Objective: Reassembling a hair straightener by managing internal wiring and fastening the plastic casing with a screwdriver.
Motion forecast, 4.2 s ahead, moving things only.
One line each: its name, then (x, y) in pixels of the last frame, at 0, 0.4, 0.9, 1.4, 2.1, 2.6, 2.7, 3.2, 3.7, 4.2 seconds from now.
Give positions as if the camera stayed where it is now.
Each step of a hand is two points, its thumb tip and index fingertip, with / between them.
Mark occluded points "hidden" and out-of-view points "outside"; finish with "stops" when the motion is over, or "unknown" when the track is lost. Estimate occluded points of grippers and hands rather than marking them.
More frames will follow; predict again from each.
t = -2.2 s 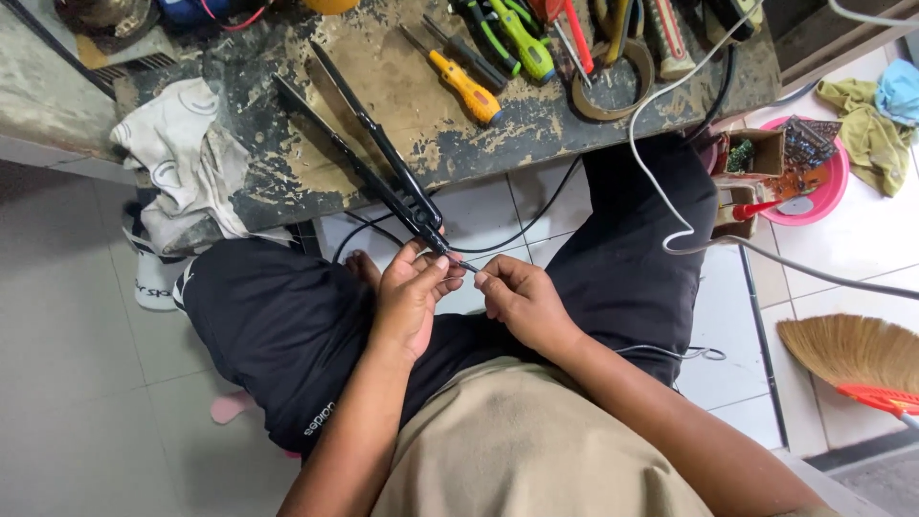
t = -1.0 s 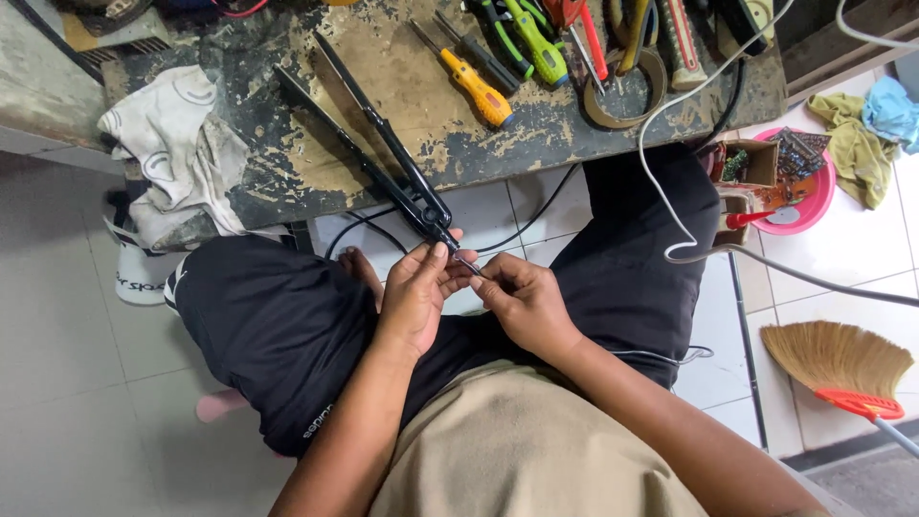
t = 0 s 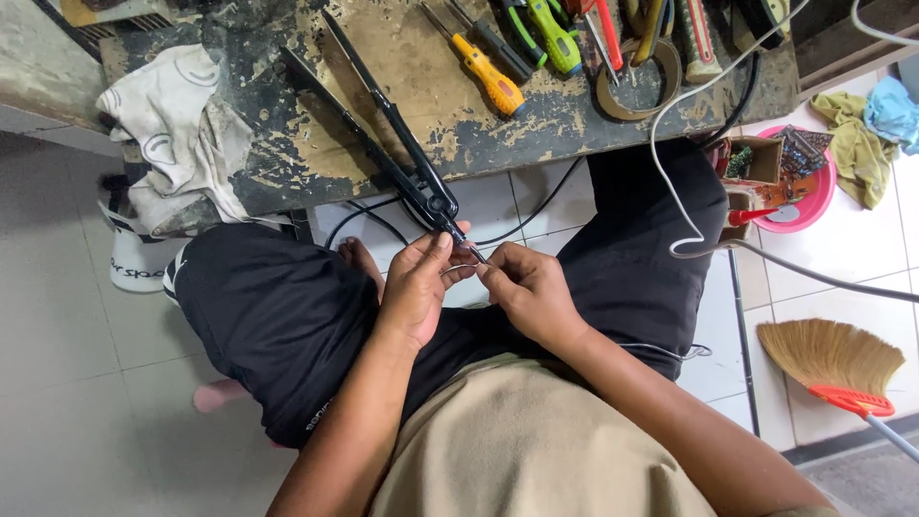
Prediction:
black hair straightener: (382, 135) (377, 134) (388, 143) (394, 148) (390, 149) (383, 149) (378, 145) (342, 151) (321, 171) (325, 169)
left hand: (447, 236)/(463, 225) (419, 226)/(452, 217) (408, 228)/(445, 221) (409, 234)/(446, 226) (424, 245)/(450, 234) (434, 241)/(449, 233) (430, 232)/(440, 232) (398, 231)/(432, 209) (380, 243)/(429, 208) (384, 240)/(430, 209)
right hand: (485, 271)/(485, 281) (484, 275)/(486, 285) (476, 289)/(478, 288) (480, 290)/(487, 292) (492, 286)/(496, 289) (487, 287)/(491, 283) (485, 290)/(489, 285) (474, 299)/(476, 290) (459, 306)/(459, 297) (459, 307)/(459, 297)

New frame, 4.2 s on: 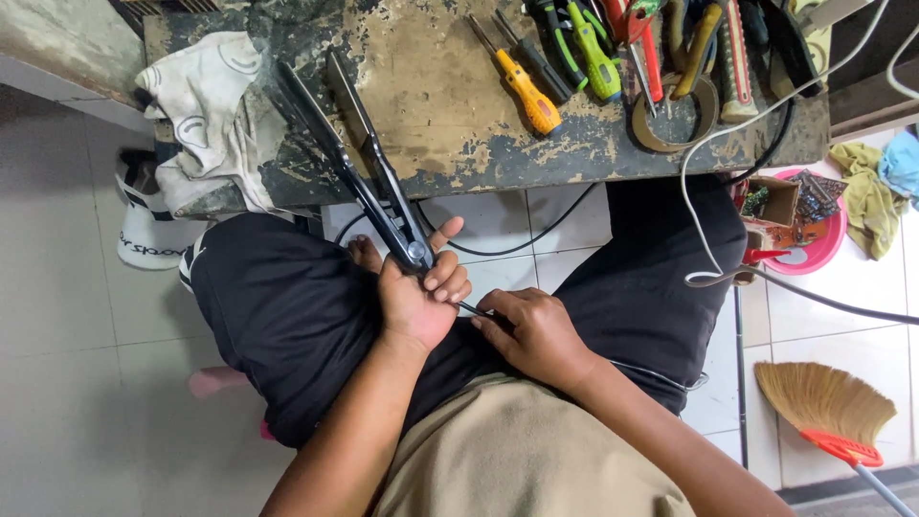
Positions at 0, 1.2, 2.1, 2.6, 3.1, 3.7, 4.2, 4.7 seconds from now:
black hair straightener: (360, 169) (423, 139) (424, 132) (428, 133) (428, 132) (428, 135) (407, 130) (371, 154)
left hand: (411, 246)/(460, 219) (462, 241)/(456, 232) (468, 241)/(458, 232) (467, 243)/(456, 234) (463, 243)/(453, 234) (461, 244)/(453, 235) (437, 242)/(454, 242) (404, 243)/(418, 234)
right hand: (479, 321)/(480, 310) (488, 306)/(489, 293) (467, 237)/(459, 230) (468, 236)/(459, 227) (465, 235)/(463, 229) (462, 235)/(461, 231) (439, 250)/(455, 222) (430, 267)/(429, 233)

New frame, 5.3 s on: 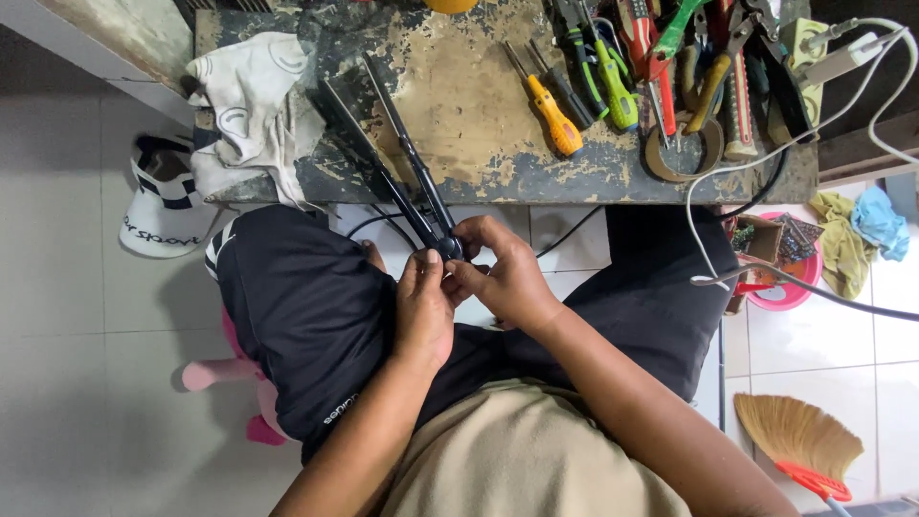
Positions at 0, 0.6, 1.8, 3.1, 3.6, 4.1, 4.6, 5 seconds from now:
black hair straightener: (399, 172) (397, 166) (397, 161) (406, 151) (409, 150) (412, 147) (416, 155) (418, 155)
left hand: (429, 254)/(441, 255) (431, 246)/(434, 257) (431, 250)/(436, 255) (429, 246)/(434, 248) (439, 241)/(438, 248) (437, 243)/(437, 251) (452, 234)/(458, 240) (472, 249)/(451, 214)
right hand: (452, 265)/(455, 233) (447, 259)/(440, 239) (448, 246)/(451, 248) (450, 242)/(458, 246) (450, 250)/(458, 245) (454, 243)/(460, 250) (462, 256)/(465, 217) (472, 257)/(482, 216)

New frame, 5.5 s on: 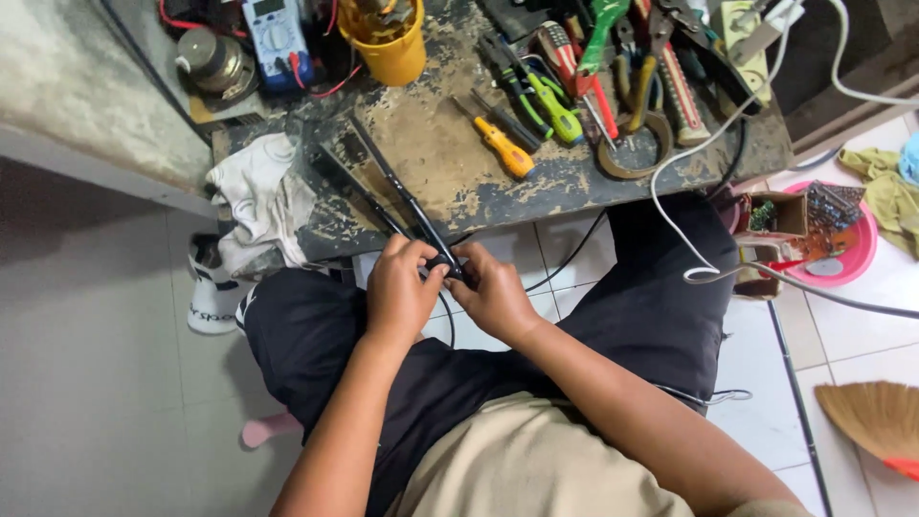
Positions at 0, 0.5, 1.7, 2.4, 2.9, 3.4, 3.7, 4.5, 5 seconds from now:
black hair straightener: (391, 204) (392, 202) (401, 194) (381, 191) (370, 191) stops
yellow-handled screwdriver: (498, 144) (498, 144) (498, 144) (498, 144) (498, 144) (508, 135) (524, 126) (464, 178) (458, 180)
small round hinge cap: hidden hidden hidden (483, 196) (465, 175) stops
left hand: (444, 271)/(434, 257) (435, 266)/(431, 266) (437, 236)/(437, 229) (438, 242)/(433, 223) (435, 237)/(439, 219) (441, 236)/(446, 228) (454, 227)/(449, 216) (457, 221)/(455, 218) (457, 217)/(456, 216)
right hand: (453, 285)/(455, 253) (453, 285)/(454, 256) (475, 249)/(480, 223) (486, 199)/(479, 188) (497, 185)/(491, 162) (517, 166)/(528, 144) (525, 107)/(536, 89) (442, 170)/(448, 141) (437, 176)/(441, 148)

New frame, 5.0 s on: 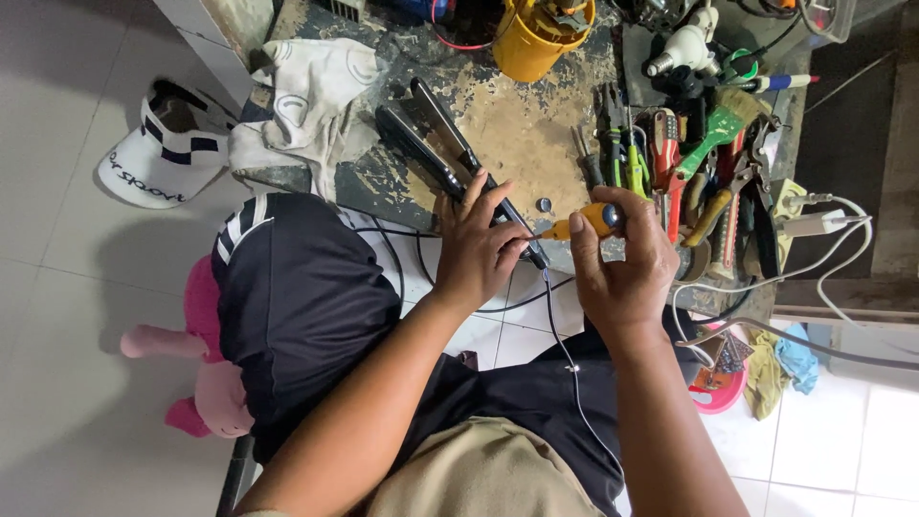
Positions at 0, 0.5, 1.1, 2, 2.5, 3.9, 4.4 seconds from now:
yellow-handled screwdriver: (577, 224) (576, 226) (577, 228) (561, 235) stops
left hand: (526, 244)/(523, 241) (522, 263)/(532, 226) stops
right hand: (581, 218)/(600, 195) (575, 220)/(599, 198) (563, 228)/(597, 206) (560, 244)/(547, 234) (567, 227)/(573, 223) (564, 238)/(561, 235) (571, 233)/(573, 223)

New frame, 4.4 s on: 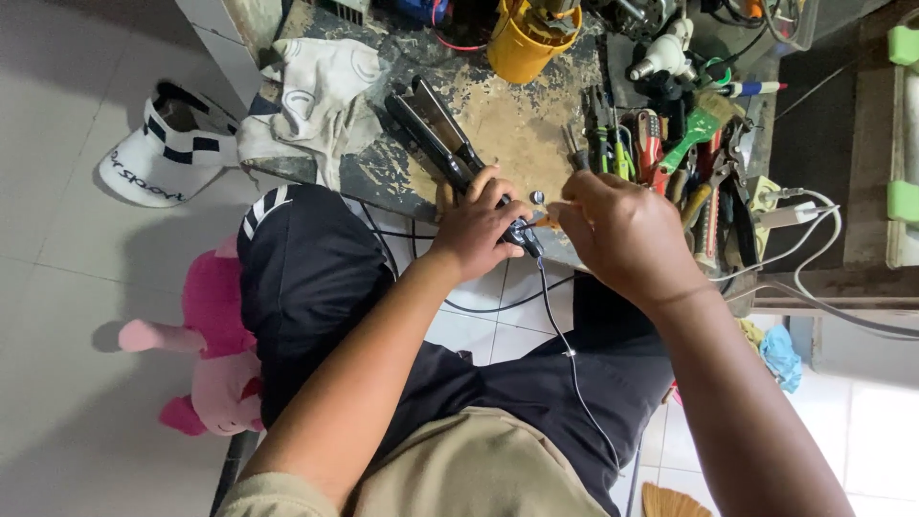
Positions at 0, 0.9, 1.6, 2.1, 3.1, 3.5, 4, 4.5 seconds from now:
yellow-handled screwdriver: (551, 221) (560, 221) (568, 220) (564, 224) (568, 222) (579, 220) hidden hidden
left hand: (519, 251)/(524, 222) (519, 252)/(523, 221) (519, 252)/(523, 221) (519, 253)/(525, 221) (519, 250)/(524, 221) (518, 252)/(525, 221) (508, 257)/(522, 221) (482, 262)/(516, 233)
right hand: (566, 213)/(567, 204) (557, 223)/(555, 212) (553, 234)/(563, 202) (560, 240)/(555, 216) (568, 229)/(562, 217) (578, 225)/(578, 211) (616, 244)/(613, 230) (496, 272)/(513, 244)

